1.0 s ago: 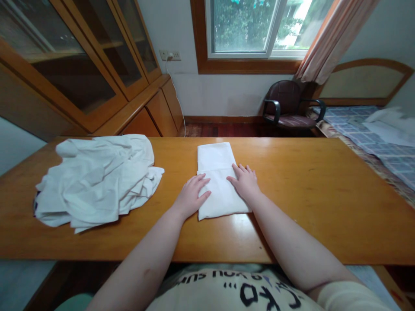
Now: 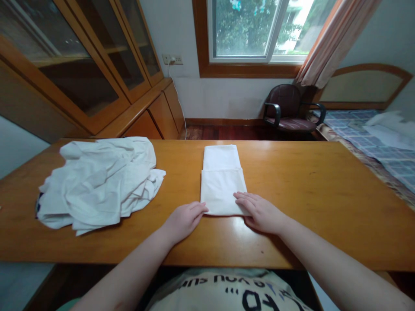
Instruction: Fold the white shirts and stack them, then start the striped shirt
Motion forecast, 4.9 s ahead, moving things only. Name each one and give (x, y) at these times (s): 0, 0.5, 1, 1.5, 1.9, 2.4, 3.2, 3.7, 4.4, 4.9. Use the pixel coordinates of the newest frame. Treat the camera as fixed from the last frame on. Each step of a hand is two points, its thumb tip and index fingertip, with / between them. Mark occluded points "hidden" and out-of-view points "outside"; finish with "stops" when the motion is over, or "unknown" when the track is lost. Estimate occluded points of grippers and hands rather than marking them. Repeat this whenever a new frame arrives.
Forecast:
white shirt: (223, 180) (226, 181) (229, 186) (228, 188) (229, 189) (229, 183) (228, 176) (229, 183) (229, 193) (240, 201)
left hand: (202, 213)/(208, 212) (201, 216)/(206, 192) (210, 191)/(218, 184) (211, 193)/(218, 184) (210, 189)/(218, 183) (211, 184)/(215, 185) (207, 178)/(208, 183) (211, 183)/(211, 188) (228, 193)/(219, 175) (244, 214)/(238, 183)
right hand: (248, 215)/(234, 202) (253, 206)/(242, 198) (250, 215)/(242, 203) (244, 193)/(237, 183) (244, 190)/(237, 185) (242, 191)/(240, 188) (242, 188)/(240, 193) (261, 167)/(258, 168) (248, 187)/(249, 193) (246, 182)/(245, 189)

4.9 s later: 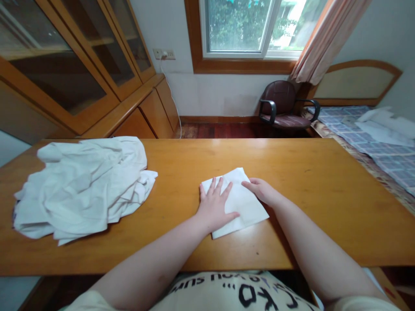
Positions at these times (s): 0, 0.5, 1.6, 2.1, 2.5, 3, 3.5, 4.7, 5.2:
white shirt: (235, 201) (230, 196) (232, 201) (233, 206) (233, 205) (228, 196) (223, 194) (223, 213) (223, 212)
left hand: (239, 216)/(233, 184) (206, 175)/(216, 177) (215, 178)/(211, 173) (220, 181)/(214, 176) (218, 180)/(213, 173) (210, 174)/(206, 170) (204, 174)/(196, 166) (229, 168)/(227, 168) (226, 166)/(228, 169)
right hand: (241, 183)/(240, 189) (244, 179)/(242, 182) (247, 176)/(244, 175) (250, 173)/(248, 183) (246, 177)/(243, 185) (241, 185)/(236, 189) (239, 198)/(237, 188) (234, 201)/(239, 205) (234, 194)/(239, 202)

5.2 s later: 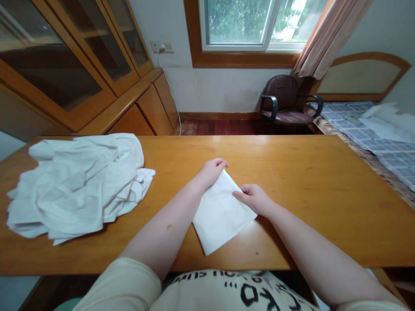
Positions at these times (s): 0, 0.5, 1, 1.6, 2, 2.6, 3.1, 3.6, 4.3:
white shirt: (222, 212) (221, 211) (221, 211) (221, 209) (222, 210) (222, 204) (228, 200) (226, 199) (226, 178)
left hand: (225, 164)/(227, 167) (226, 168)/(225, 171) (226, 169)/(226, 170) (228, 176)/(232, 169) (229, 168)/(229, 173) (225, 177)/(218, 165) (237, 202)/(228, 179) (223, 191)/(213, 174) (220, 170)/(220, 159)
right hand: (233, 193)/(239, 201) (234, 193)/(238, 201) (233, 193)/(238, 201) (234, 193)/(239, 201) (235, 193)/(238, 200) (237, 192)/(240, 200) (233, 191)/(231, 174) (231, 189)/(236, 175) (229, 172)/(233, 160)

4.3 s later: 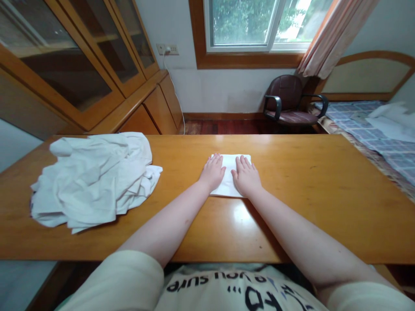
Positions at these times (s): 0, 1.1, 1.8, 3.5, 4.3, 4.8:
white shirt: (230, 175) (227, 175) (226, 186) (288, 174) (320, 162) (327, 161)
right hand: (233, 170)/(237, 158) (234, 171)/(242, 160) (244, 161)/(242, 162) (293, 166)/(302, 161) (304, 153)/(313, 147) (310, 151)/(318, 146)

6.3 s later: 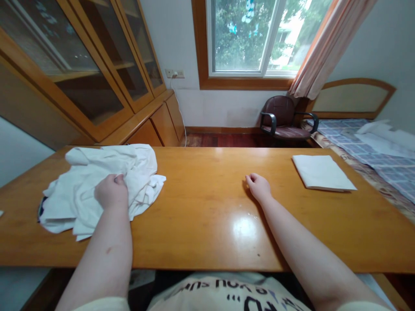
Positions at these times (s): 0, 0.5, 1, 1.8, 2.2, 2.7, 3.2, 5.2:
white shirt: (104, 187) (90, 179) (124, 192) (168, 210) (199, 201) (215, 184) (220, 184) (219, 185)
left hand: (122, 178)/(120, 183) (106, 173)/(106, 172) unknown
right hand: (247, 177)/(250, 184) (246, 177)/(249, 185) (246, 177)/(250, 185) (246, 177)/(248, 185) (245, 176)/(248, 185) (242, 183)/(245, 170) (256, 170)/(250, 166) (237, 184)/(238, 175)

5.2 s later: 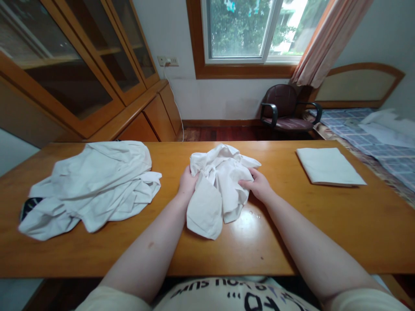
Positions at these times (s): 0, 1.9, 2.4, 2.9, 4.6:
white shirt: (219, 183) (218, 193) (220, 193) (224, 188) (227, 183)
left hand: (204, 172)/(198, 167) (214, 174)/(217, 177) (211, 184)/(213, 190) (203, 176)/(198, 171) (217, 203)/(218, 173)
right hand: (239, 182)/(240, 172) (234, 186)/(230, 176) (262, 165)/(267, 158) (266, 169)/(269, 160) (275, 165)/(275, 161)

